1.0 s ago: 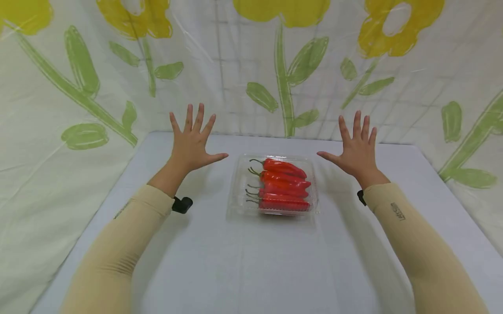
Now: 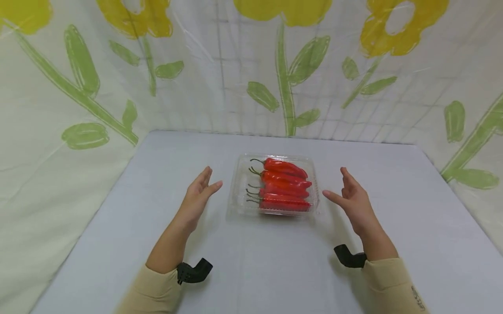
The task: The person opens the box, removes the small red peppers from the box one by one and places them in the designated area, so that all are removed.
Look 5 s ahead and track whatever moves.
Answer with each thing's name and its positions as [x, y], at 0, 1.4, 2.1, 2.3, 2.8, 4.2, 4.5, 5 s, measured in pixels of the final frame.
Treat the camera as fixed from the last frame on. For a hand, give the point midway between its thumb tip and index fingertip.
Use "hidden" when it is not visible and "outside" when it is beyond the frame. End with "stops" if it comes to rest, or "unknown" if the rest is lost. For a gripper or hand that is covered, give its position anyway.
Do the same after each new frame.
left hand: [212, 175] [232, 198] [233, 196] [233, 196] [233, 196] [234, 195] [233, 194] [228, 192]
right hand: [332, 179] [310, 200] [312, 199] [312, 199] [313, 199] [315, 202] [316, 201] [322, 197]

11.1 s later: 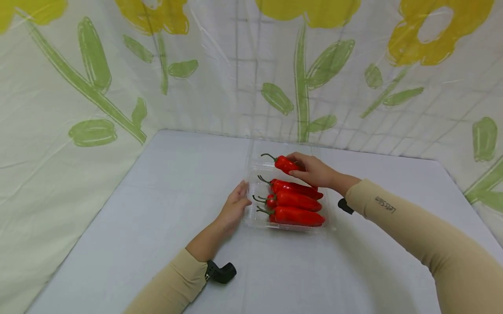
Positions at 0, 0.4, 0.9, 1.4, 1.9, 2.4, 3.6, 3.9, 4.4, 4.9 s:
red pepper: [294, 167] [304, 161] [324, 154] [340, 155] [342, 159] [341, 163] [337, 168] stops
right hand: [284, 167] [297, 154] [318, 144] [336, 144] [341, 149] [341, 155] [341, 160] [342, 160] [342, 150] [332, 148]

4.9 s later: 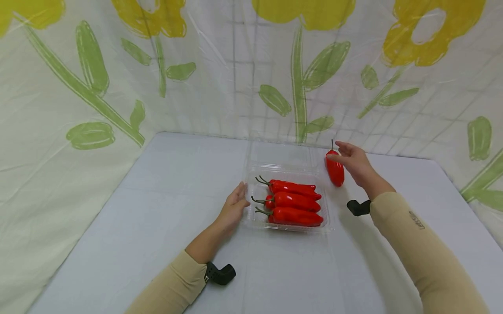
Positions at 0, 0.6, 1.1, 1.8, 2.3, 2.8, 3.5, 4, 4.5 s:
red pepper: [294, 188] [294, 188] [294, 188] [289, 187] [289, 187] [288, 188] [289, 186] [293, 176] [307, 171]
right hand: [329, 149] [313, 161] [297, 176] [283, 185] [284, 187] [282, 188] [280, 188] [283, 174] [299, 165]

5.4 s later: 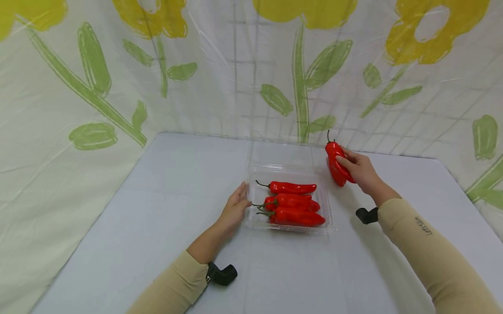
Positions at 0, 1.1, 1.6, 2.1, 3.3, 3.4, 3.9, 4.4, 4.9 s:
red pepper: [338, 160] hidden hidden hidden [364, 170] stops

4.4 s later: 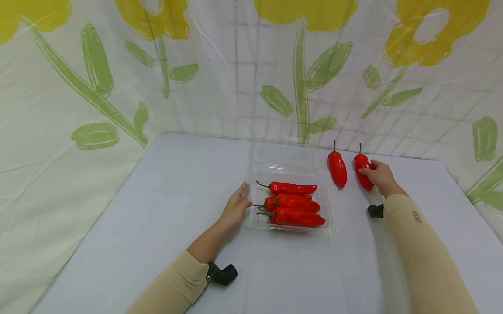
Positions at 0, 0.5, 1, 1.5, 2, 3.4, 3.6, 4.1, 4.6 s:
red pepper: [296, 202] [296, 202] [296, 202] [296, 202] [296, 202] [294, 200] [294, 200] [294, 198] [296, 191]
right hand: [365, 165] [366, 156] [346, 154] [326, 160] [303, 171] [283, 201] [284, 203] [282, 200] [282, 187]

